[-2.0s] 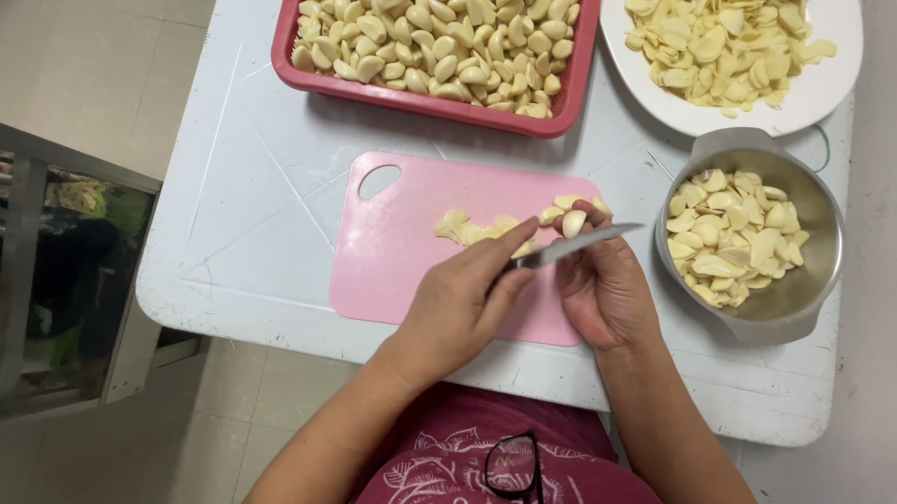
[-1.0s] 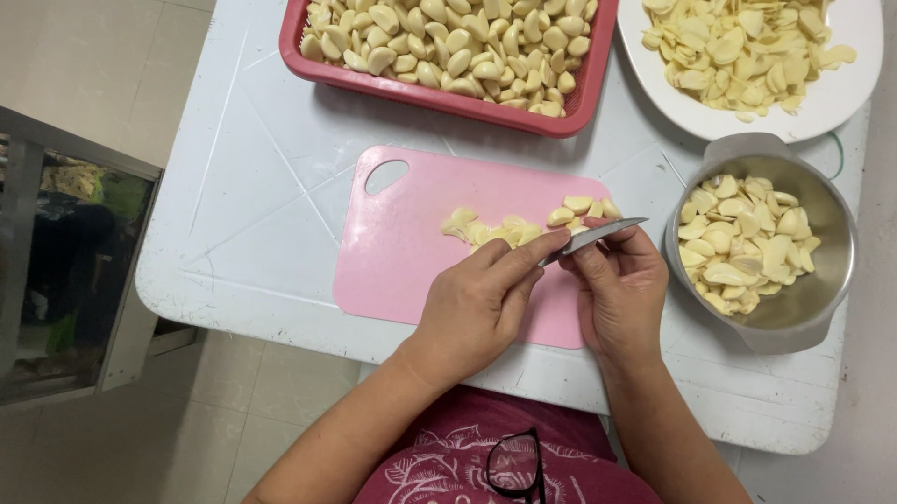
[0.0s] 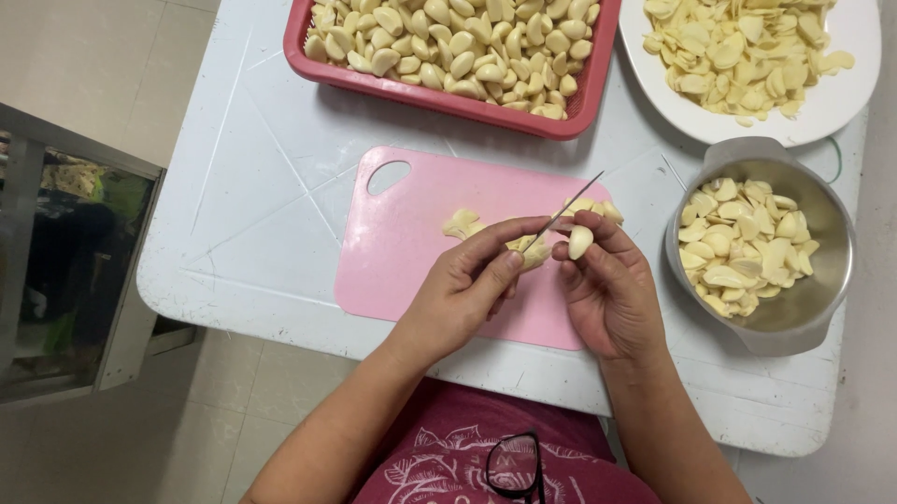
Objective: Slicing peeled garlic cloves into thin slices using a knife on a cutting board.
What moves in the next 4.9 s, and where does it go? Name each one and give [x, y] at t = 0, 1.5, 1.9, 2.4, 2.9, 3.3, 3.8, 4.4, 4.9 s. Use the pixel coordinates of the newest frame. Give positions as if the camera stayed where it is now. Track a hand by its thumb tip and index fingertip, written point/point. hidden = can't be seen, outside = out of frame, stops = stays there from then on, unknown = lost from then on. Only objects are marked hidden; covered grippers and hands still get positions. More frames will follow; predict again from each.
small paring knife: [549, 224] [567, 250] [551, 223] [544, 231] [562, 258] [555, 243] [531, 227] [558, 242] [706, 371]
peeled garlic clove: [579, 242] [573, 235] [567, 240] [565, 243] [558, 242] [557, 240] [563, 242] [563, 244] [879, 324]
left hand: [516, 253]/[543, 221] [536, 268]/[560, 228] [517, 255]/[540, 222] [519, 257]/[540, 219] [539, 277]/[566, 229] [521, 269]/[547, 231] [504, 259]/[523, 224] [527, 275]/[556, 238] [657, 390]/[645, 385]
right hand: [588, 251]/[580, 218] [577, 247]/[581, 222] [579, 249]/[571, 221] [574, 260]/[574, 220] [564, 260]/[571, 225] [563, 258]/[567, 225] [573, 257]/[575, 215] [567, 259]/[573, 220] [871, 337]/outside

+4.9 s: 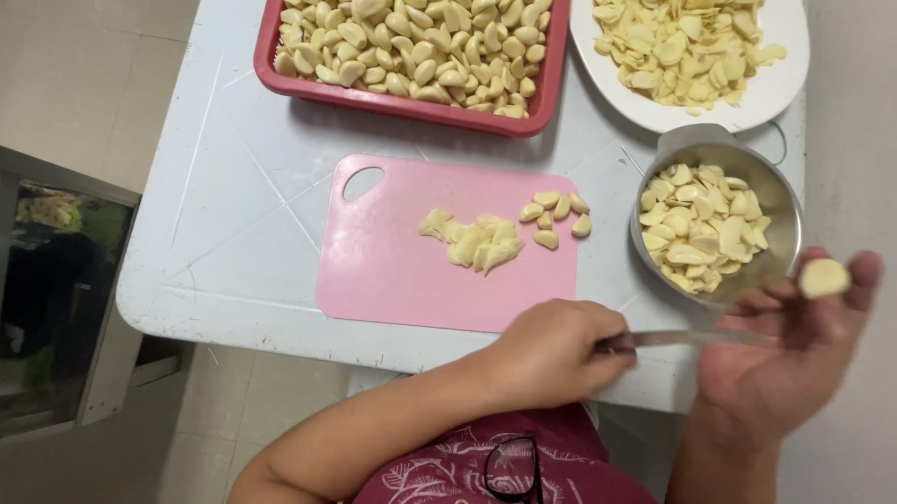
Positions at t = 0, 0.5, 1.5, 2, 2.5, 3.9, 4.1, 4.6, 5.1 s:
small paring knife: [673, 337] [568, 305] [510, 294] [513, 290] [508, 296] [514, 289] [509, 296] [513, 288] [504, 289]
peeled garlic clove: [823, 279] [650, 300] [526, 278] stops
left hand: [629, 360]/[618, 358] [525, 345]/[552, 319] [463, 363]/[490, 311] [465, 362]/[493, 310] [461, 367]/[491, 315] [465, 361]/[494, 309] [456, 371]/[487, 316] [460, 367]/[493, 312] [459, 349]/[485, 310]
right hand: [817, 291]/[863, 260] [642, 316]/[667, 292] [526, 287]/[537, 273] stops

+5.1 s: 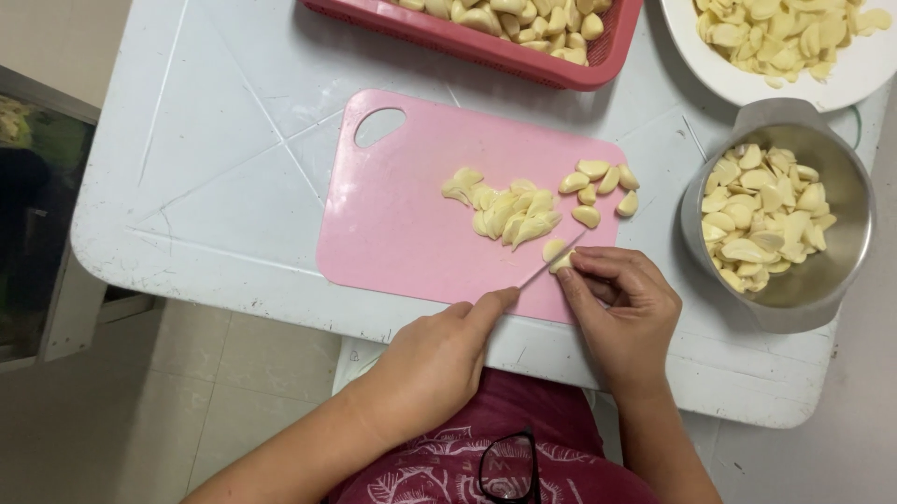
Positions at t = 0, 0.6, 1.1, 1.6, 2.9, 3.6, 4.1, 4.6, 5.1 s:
small paring knife: [537, 273] [544, 278] [550, 269] [550, 265] [561, 257] [542, 270] [545, 274] [551, 268] [563, 256]
left hand: [481, 337]/[512, 294] [477, 351]/[514, 298] [487, 343]/[524, 290] [489, 333]/[524, 282] [495, 330]/[537, 275] [480, 341]/[515, 290] [482, 346]/[519, 295] [493, 335]/[528, 287] [497, 329]/[539, 274]

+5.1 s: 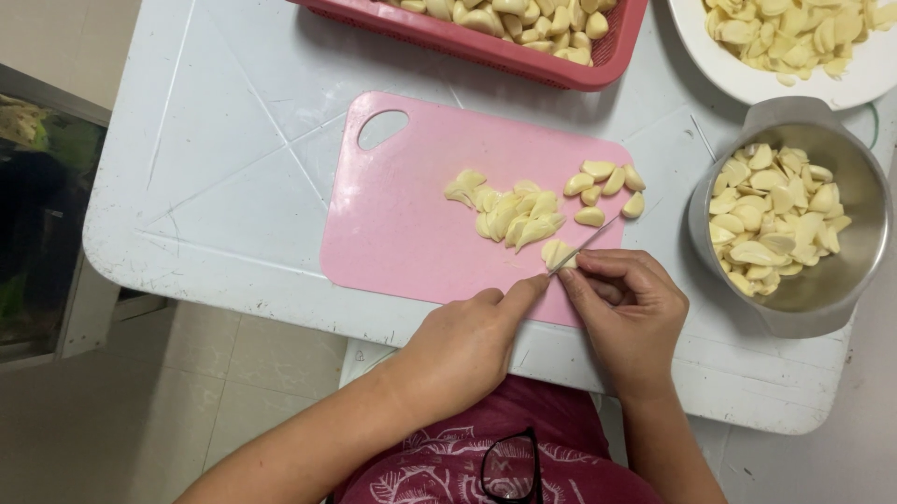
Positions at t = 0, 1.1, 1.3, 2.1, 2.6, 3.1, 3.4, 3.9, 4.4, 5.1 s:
small paring knife: [565, 259] [545, 282] [550, 276] [564, 261] [528, 287] [538, 289] [538, 288] [550, 278] [563, 263] [530, 282]
left hand: [498, 333]/[541, 277] [477, 356]/[520, 300] [489, 346]/[527, 296] [501, 337]/[544, 274] [476, 340]/[507, 303] [478, 361]/[512, 309] [476, 362]/[511, 308] [497, 345]/[529, 294] [496, 347]/[541, 282] [473, 350]/[507, 301]

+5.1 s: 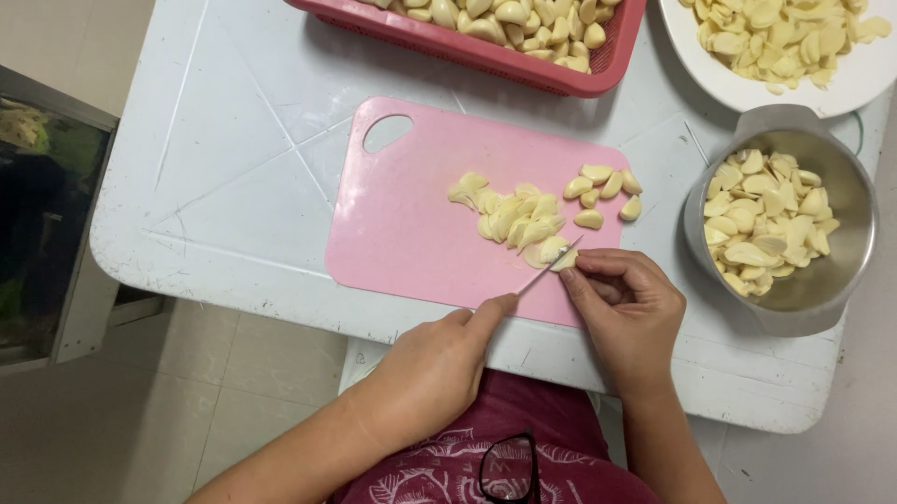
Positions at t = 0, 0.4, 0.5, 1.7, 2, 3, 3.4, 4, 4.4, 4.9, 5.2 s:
small paring knife: [533, 280] [524, 292] [525, 290] [543, 280] [549, 274] [548, 272] [536, 284] [505, 294] [503, 284] [506, 282] [509, 267]
peeled garlic clove: [566, 260] [565, 261] [564, 261] [567, 259] [568, 259] [569, 257] [568, 263] [638, 214] hidden hidden hidden
peeled garlic clove: [576, 188] [576, 188] [576, 188] [576, 188] [576, 188] [576, 188] [576, 188] [576, 188] [576, 188] [575, 189] [579, 250]
left hand: [477, 347]/[510, 299] [469, 353]/[502, 308] [470, 353]/[503, 307] [483, 352]/[519, 300] [494, 341]/[527, 295] [493, 343]/[528, 293] [471, 353]/[512, 300] [463, 320]/[495, 301] [452, 326]/[488, 297] [460, 327]/[490, 298] [468, 323]/[492, 286]
right hand: [565, 272]/[580, 260] [562, 272]/[578, 258] [563, 271]/[576, 258] [567, 268]/[579, 258] [569, 267]/[578, 258] [569, 266]/[579, 259] [557, 272]/[576, 260] [632, 228]/[655, 205] [810, 195]/[818, 164] [573, 195]/[565, 177] [572, 255]/[579, 243]

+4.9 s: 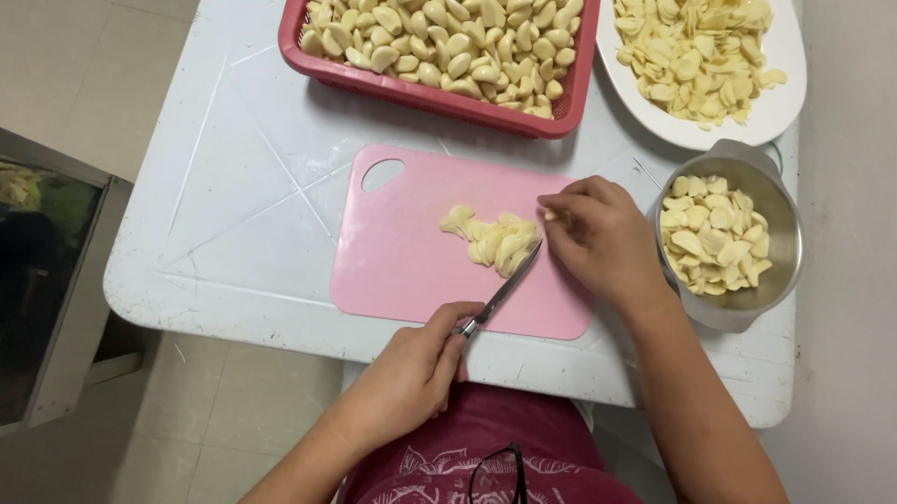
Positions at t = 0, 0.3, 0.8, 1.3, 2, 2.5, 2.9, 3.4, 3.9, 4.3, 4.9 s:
small paring knife: [496, 297] [498, 284] [516, 296] [517, 292] [520, 302] [523, 300] [521, 301] [521, 296] [527, 297] [523, 302] [531, 288]
peeled garlic clove: [549, 214] [557, 266] [543, 279] stops
left hand: [458, 341]/[483, 314] [465, 337]/[484, 302] [482, 348]/[499, 314] [474, 356]/[496, 310] [471, 369]/[501, 319] [474, 371]/[504, 318] [471, 374]/[502, 319] [474, 367]/[502, 316] [476, 373]/[504, 317] [475, 374]/[503, 321] [482, 362]/[513, 307]
right hand: [548, 218]/[540, 204] [552, 270]/[557, 259] [546, 286]/[553, 277] [541, 285]/[552, 281] [541, 286]/[550, 281] [542, 285]/[551, 279] stops

